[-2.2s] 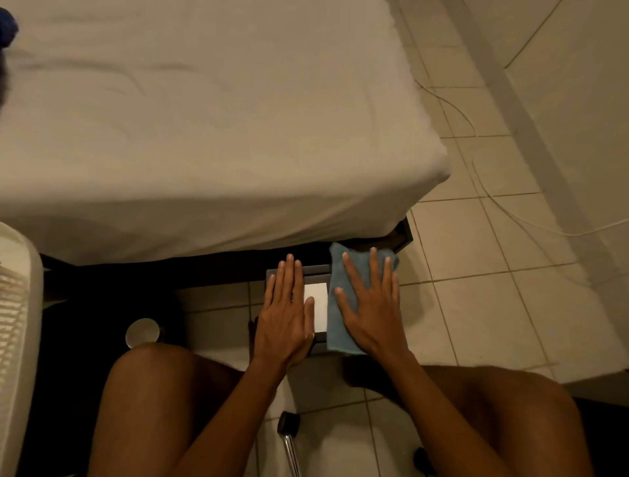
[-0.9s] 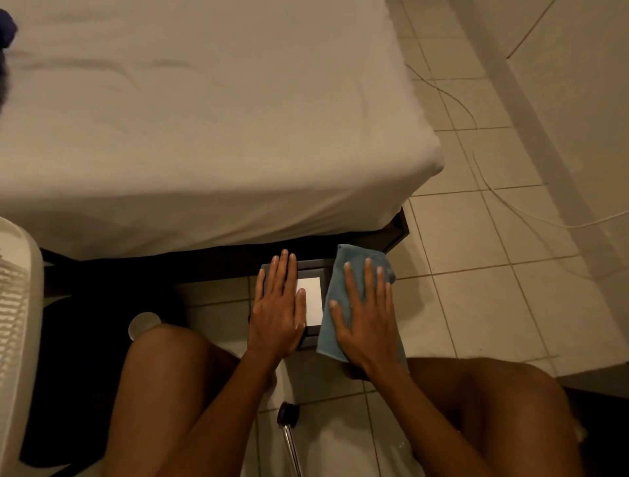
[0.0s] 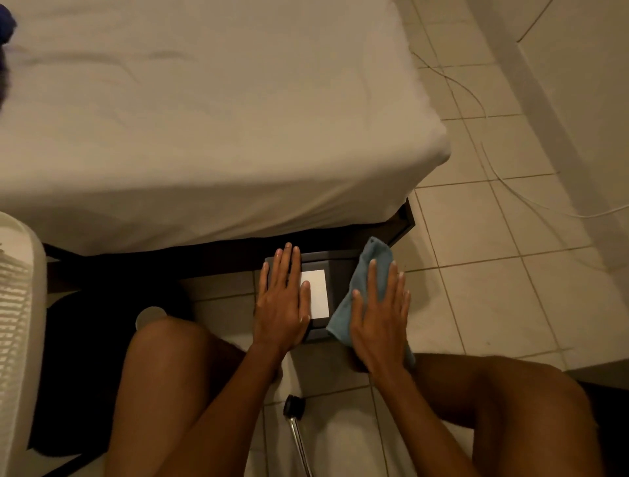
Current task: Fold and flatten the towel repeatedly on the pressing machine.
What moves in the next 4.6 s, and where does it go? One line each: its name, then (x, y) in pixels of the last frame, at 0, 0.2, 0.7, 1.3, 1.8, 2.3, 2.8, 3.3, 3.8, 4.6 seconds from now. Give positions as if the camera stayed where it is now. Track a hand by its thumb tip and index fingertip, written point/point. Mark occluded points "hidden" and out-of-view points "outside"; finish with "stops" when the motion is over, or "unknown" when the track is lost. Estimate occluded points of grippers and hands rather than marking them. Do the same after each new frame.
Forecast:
blue towel: (369, 298) (370, 293) (364, 289) (363, 285) (366, 296) (362, 284) (364, 297) (359, 292) stops
right hand: (356, 295)/(376, 267) (345, 293)/(363, 263) (354, 269)/(366, 237) (341, 261)/(362, 230) (344, 291)/(356, 256) (338, 262)/(351, 232) (339, 300)/(348, 263) (326, 282)/(339, 245) (333, 264)/(356, 233) (329, 278)/(357, 247)

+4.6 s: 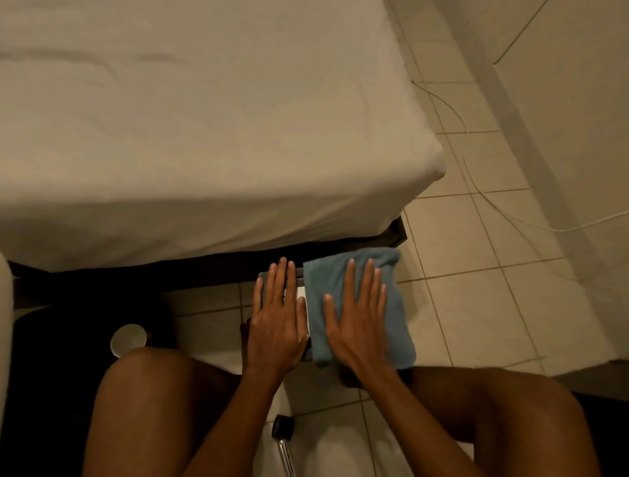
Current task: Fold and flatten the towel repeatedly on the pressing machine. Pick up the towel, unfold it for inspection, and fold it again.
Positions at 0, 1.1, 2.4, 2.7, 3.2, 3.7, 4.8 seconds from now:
blue towel: (358, 309) (360, 296) (353, 309) (361, 312) (382, 303) (389, 332) (555, 273)
left hand: (299, 299)/(286, 266) (300, 295)/(288, 264) (320, 307)/(319, 311) (333, 301)/(327, 305) (361, 285)/(360, 291) (372, 253)/(374, 262) (289, 272)/(302, 259)
right hand: (326, 295)/(354, 263) (349, 271)/(372, 245) (332, 350)/(340, 320) (311, 365)/(344, 328) (335, 315)/(369, 299) (445, 281)/(436, 284) unknown

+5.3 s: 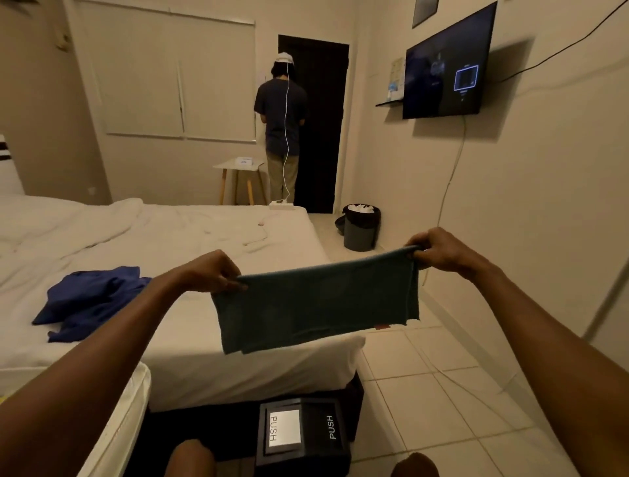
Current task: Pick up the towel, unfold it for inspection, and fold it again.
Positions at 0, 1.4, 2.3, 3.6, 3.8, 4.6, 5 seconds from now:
blue towel: (319, 300) (267, 235) (286, 204) (317, 290) (279, 291) (272, 275) (280, 283)
left hand: (243, 287)/(242, 290) (202, 173)/(197, 170) (196, 146)/(181, 149) (301, 144)/(303, 155) (312, 134)/(306, 149) (228, 140)/(215, 126) (227, 149)/(231, 131)
right hand: (411, 255)/(403, 253) (365, 215)/(374, 214) (400, 149)/(381, 152) (297, 112)/(303, 95) (325, 128)/(324, 124) (334, 170)/(350, 152) (342, 165)/(344, 162)

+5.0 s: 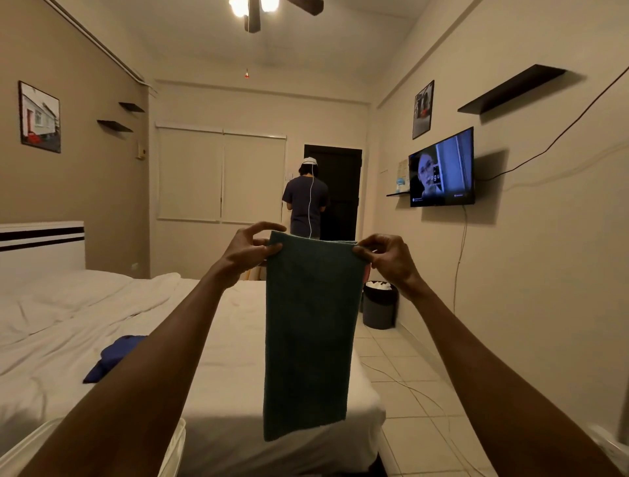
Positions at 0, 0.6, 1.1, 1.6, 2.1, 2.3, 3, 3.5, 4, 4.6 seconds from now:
blue towel: (312, 332) (321, 337) (329, 347) (335, 371) (326, 370) (325, 375) (327, 422) outside outside outside
left hand: (282, 240)/(284, 229) (285, 245)/(282, 242) (290, 258)/(286, 257) (290, 284)/(289, 284) (288, 304)/(285, 299) (288, 313)/(286, 307) (291, 395)/(288, 391) outside (292, 474)/(294, 471) outside
right hand: (355, 249)/(356, 247) (362, 251)/(364, 255) (368, 257)/(371, 261) (374, 280)/(374, 282) (362, 298)/(364, 299) (360, 310)/(362, 308) (365, 385)/(365, 385) outside (361, 458)/(361, 461) (350, 469)/(348, 467)

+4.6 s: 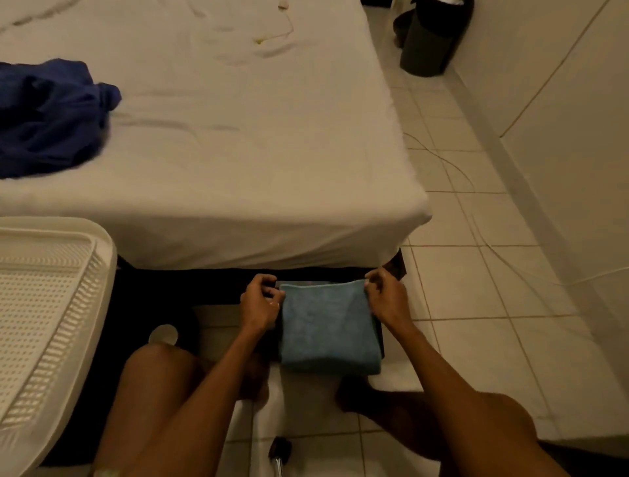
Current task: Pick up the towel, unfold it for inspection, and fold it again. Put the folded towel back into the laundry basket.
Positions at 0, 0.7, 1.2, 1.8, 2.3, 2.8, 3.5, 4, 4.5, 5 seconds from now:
blue towel: (329, 327) (328, 329) (329, 334) (336, 362) (356, 330) (342, 183) (264, 75) outside outside outside
left hand: (281, 293)/(274, 283) (291, 363)/(283, 363) (302, 380)/(292, 383) (296, 353)/(284, 350) (292, 283)/(278, 270) (222, 43)/(222, 55) outside outside outside outside
right hand: (368, 283)/(365, 279) (370, 367)/(380, 363) (370, 374)/(370, 387) (392, 355)/(393, 359) (447, 285)/(441, 291) (493, 56)/(472, 93) outside outside outside (48, 261)/(42, 254)

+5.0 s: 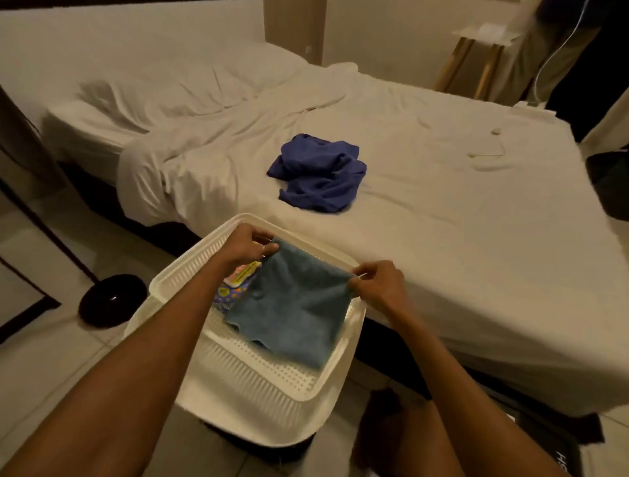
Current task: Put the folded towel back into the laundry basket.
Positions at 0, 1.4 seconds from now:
blue towel: (293, 302) (281, 322)
left hand: (275, 249)/(275, 244) (246, 304)/(253, 296)
right hand: (353, 285)/(349, 278) (306, 335)/(301, 324)

